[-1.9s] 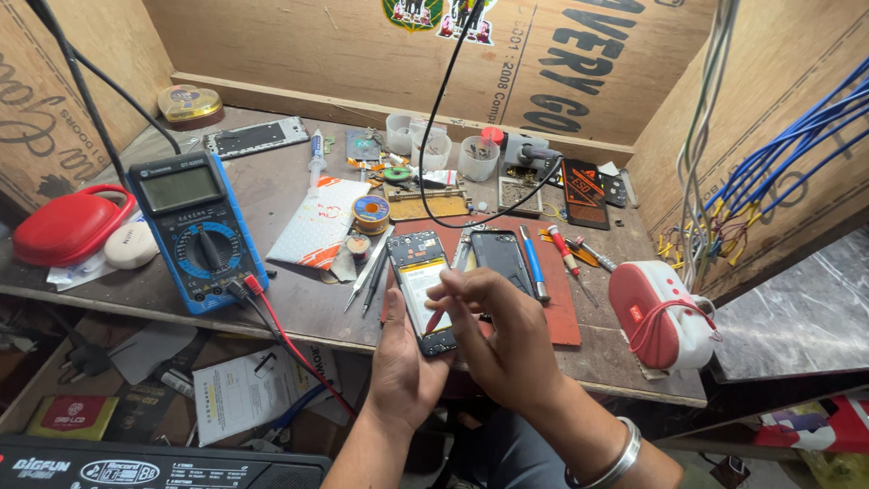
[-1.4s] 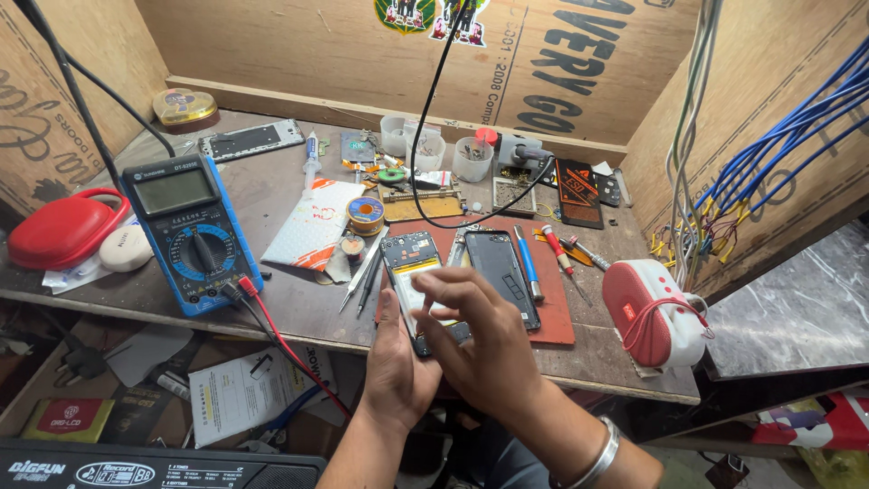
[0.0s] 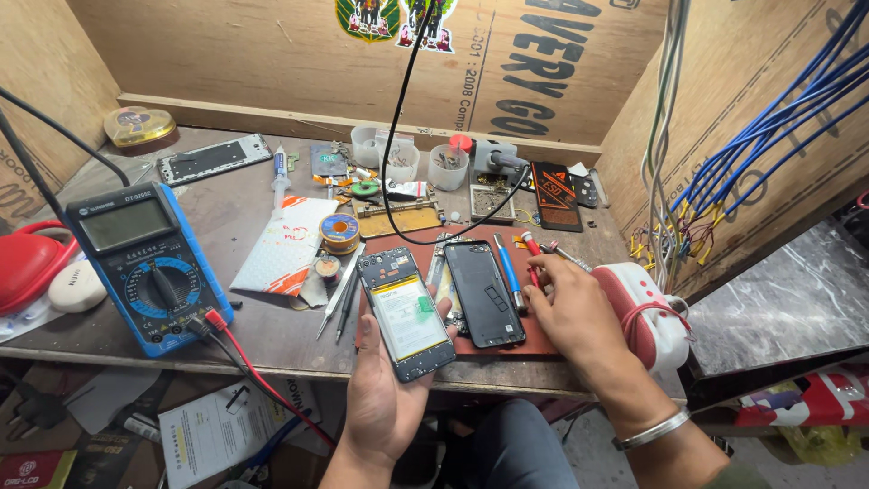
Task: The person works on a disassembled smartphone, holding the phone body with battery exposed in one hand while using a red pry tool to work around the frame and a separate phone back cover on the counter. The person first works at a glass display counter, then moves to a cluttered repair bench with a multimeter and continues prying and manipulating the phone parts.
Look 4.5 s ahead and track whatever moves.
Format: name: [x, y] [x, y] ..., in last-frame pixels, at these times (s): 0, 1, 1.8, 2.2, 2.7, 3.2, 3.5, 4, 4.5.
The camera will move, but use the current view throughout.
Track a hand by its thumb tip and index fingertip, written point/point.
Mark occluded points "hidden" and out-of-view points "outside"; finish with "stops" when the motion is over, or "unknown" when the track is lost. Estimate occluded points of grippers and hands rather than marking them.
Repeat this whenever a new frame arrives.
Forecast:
black phone back cover: [483, 293] [483, 293] [483, 293] [483, 293] [491, 297] [502, 313] [494, 342] stops
red pry tool: [535, 278] hidden hidden [557, 282] stops
small black SIM tray: [496, 297] [496, 297] [490, 305] [526, 308] [533, 309] [540, 310] stops
left hand: [361, 314]/[390, 275] [365, 312]/[404, 280] [364, 312]/[395, 274] [364, 313]/[391, 273] [378, 316]/[391, 275] [411, 309]/[409, 278] [410, 300]/[415, 276] [421, 306]/[426, 281] [412, 304]/[422, 278]
right hand: [529, 288]/[536, 261] [496, 302]/[509, 259] [500, 311]/[522, 267] [532, 309]/[547, 276] [518, 317]/[534, 285] [532, 331]/[559, 295] [529, 349]/[545, 310] [529, 348]/[539, 309] [530, 346]/[540, 303]

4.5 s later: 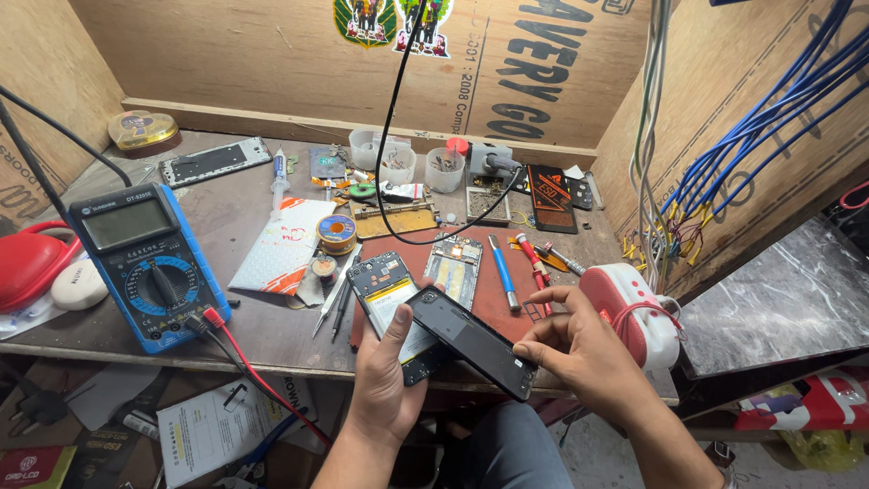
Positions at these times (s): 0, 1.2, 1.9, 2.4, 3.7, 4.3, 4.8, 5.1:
left hand: [403, 305]/[414, 280] [410, 328]/[415, 279] stops
right hand: [521, 347]/[532, 305] [493, 326]/[490, 278] [492, 331]/[491, 273] [482, 332]/[474, 286] [477, 339]/[496, 291] [480, 339]/[489, 281] [477, 339]/[471, 304] [486, 329]/[485, 290]

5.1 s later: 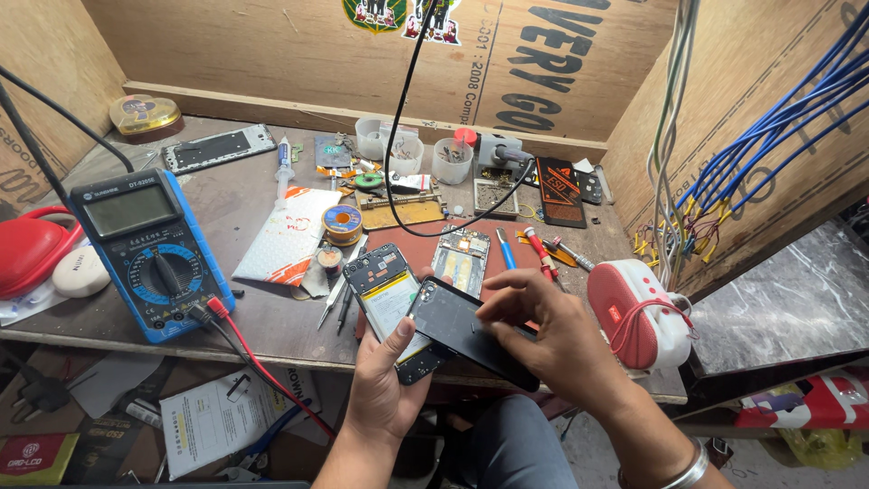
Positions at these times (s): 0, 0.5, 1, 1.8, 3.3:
right hand: [490, 325]/[490, 286] [480, 337]/[485, 294] [475, 331]/[482, 290] [471, 323]/[490, 284] [470, 346]/[481, 325]

